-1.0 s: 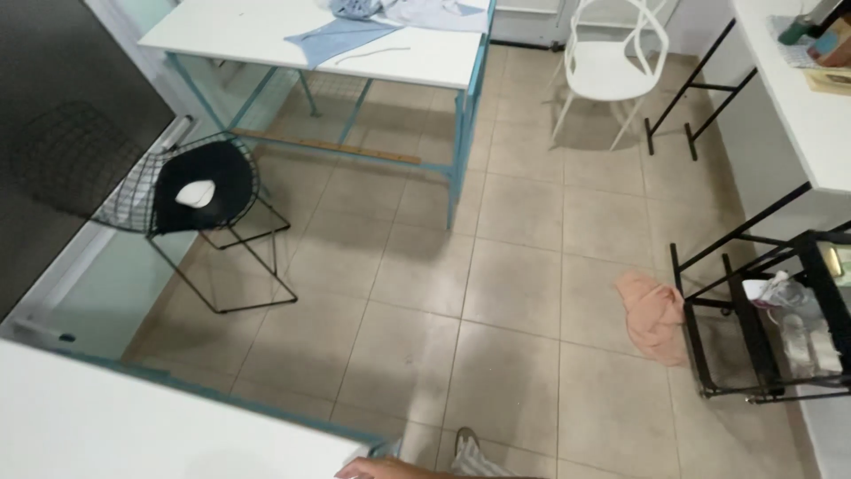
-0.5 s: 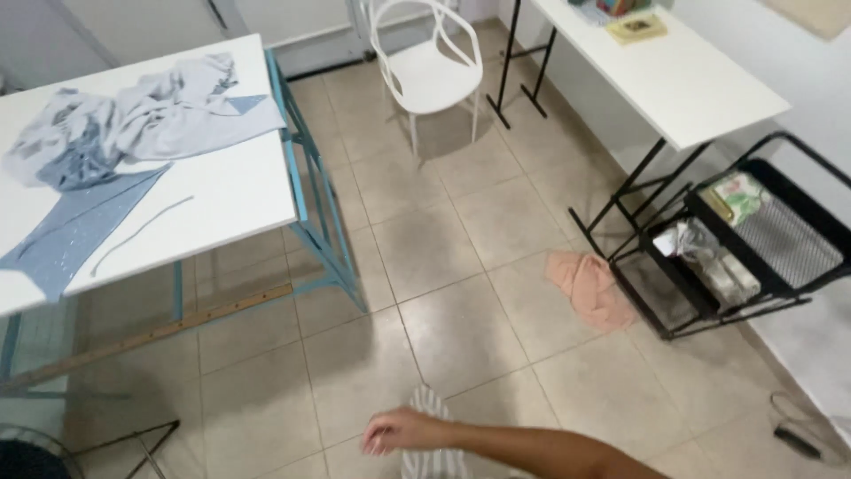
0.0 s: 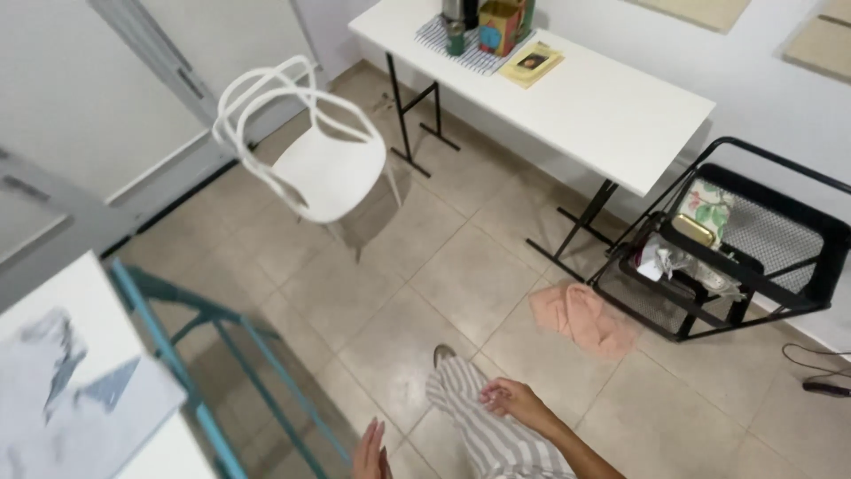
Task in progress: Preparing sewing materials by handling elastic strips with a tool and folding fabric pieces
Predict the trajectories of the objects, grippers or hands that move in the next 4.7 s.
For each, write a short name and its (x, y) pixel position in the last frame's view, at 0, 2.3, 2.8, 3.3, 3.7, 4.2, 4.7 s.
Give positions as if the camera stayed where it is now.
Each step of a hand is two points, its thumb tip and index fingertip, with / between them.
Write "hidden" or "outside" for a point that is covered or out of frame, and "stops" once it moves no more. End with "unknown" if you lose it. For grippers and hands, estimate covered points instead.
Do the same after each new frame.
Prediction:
right hand: (488, 391)/(481, 393) (440, 419)/(443, 414) unknown

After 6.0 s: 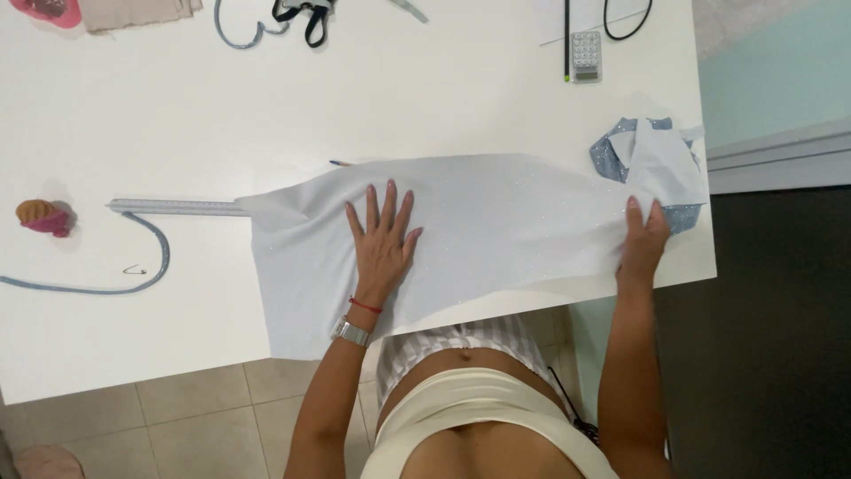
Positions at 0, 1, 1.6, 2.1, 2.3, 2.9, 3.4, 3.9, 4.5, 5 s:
large blue sparkly fabric piece with pale backing: (445, 239) (436, 228) (457, 219) (422, 226) (411, 229) (414, 233) (445, 219) (496, 235) (485, 231) (593, 242)
left hand: (422, 228)/(413, 192) (377, 216)/(367, 180) (467, 239)/(448, 202) (390, 208)/(383, 186) (387, 205)/(374, 176) (380, 238)/(375, 241) (397, 242)/(394, 215) (458, 277)/(464, 259) (480, 240)/(454, 211) (646, 232)/(637, 220)
right hand: (627, 191)/(641, 189) (531, 224)/(553, 210) (560, 197)/(562, 194) (397, 259)/(397, 234) (428, 252)/(425, 235) (454, 225)/(459, 222) (504, 225)/(517, 217) (553, 261)/(573, 251) (515, 241)/(532, 203) (611, 246)/(614, 235)

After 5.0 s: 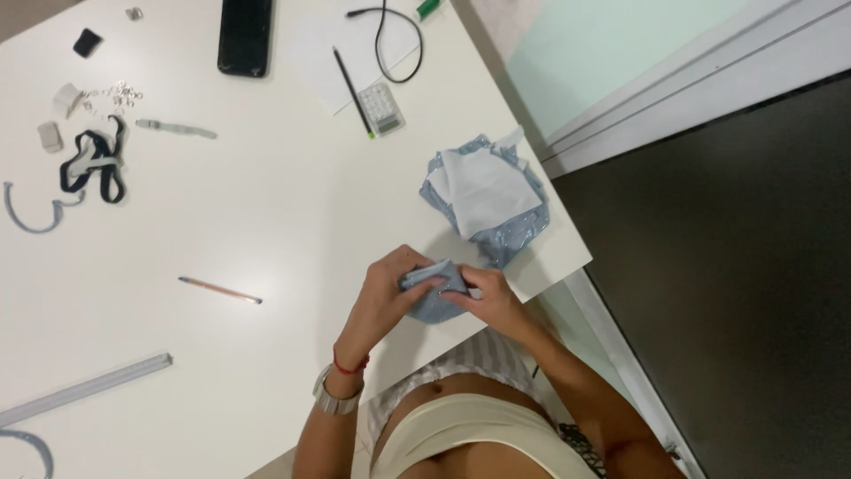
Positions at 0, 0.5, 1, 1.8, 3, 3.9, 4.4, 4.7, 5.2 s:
large blue sparkly fabric piece with pale backing: (436, 290) (483, 193) (468, 233) outside outside outside outside outside outside
bundle of blue and white fabric scraps: (485, 197) (467, 200) (461, 216) outside outside outside outside outside outside
left hand: (446, 285)/(439, 274) (466, 201)/(420, 203) (476, 207)/(454, 203) outside outside outside outside outside outside
right hand: (442, 295)/(443, 283) (490, 162)/(509, 127) (468, 207)/(469, 208) outside outside outside outside outside outside

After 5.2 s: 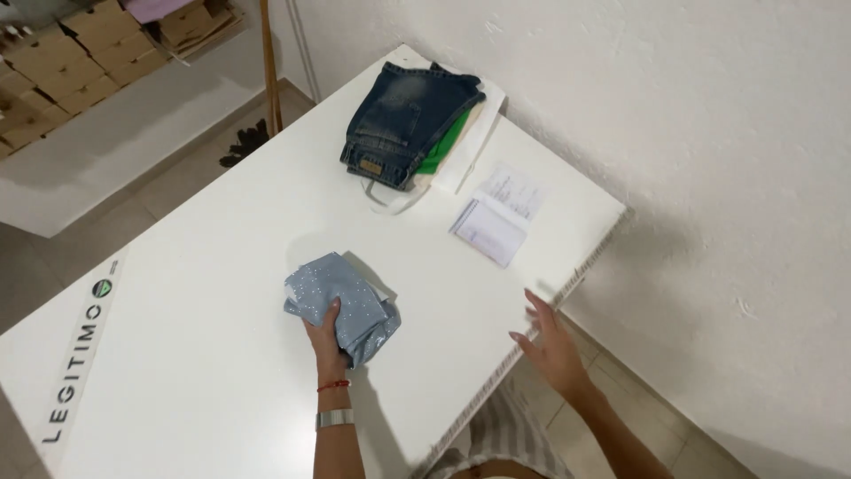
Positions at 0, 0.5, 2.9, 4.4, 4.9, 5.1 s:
large blue sparkly fabric piece with pale backing: (336, 301) (320, 251) hidden hidden hidden hidden
bundle of blue and white fabric scraps: (359, 319) (336, 253) hidden hidden hidden hidden
left hand: (336, 300)/(315, 292) (347, 251)/(306, 245) outside outside outside outside
right hand: (513, 335)/(526, 293) (450, 161)/(409, 129) outside outside outside outside

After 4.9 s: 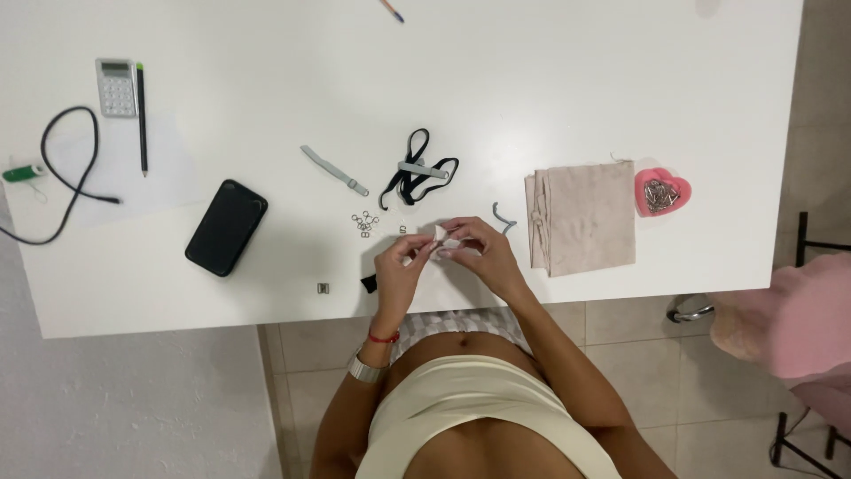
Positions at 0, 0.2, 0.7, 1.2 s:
small white fastener tab: (439, 236) (450, 236) (482, 220) hidden
small grey fastener tab: (451, 246) (454, 246) (484, 230) hidden
short grey elastic strap: (423, 170) (423, 170) (433, 171) (430, 217)
left hand: (436, 243)/(433, 238) (445, 246)/(443, 236) (422, 184)/(425, 164) (434, 223)/(434, 216)
right hand: (440, 255)/(448, 242) (445, 256)/(451, 244) (470, 235)/(473, 213) (431, 226)/(436, 207)

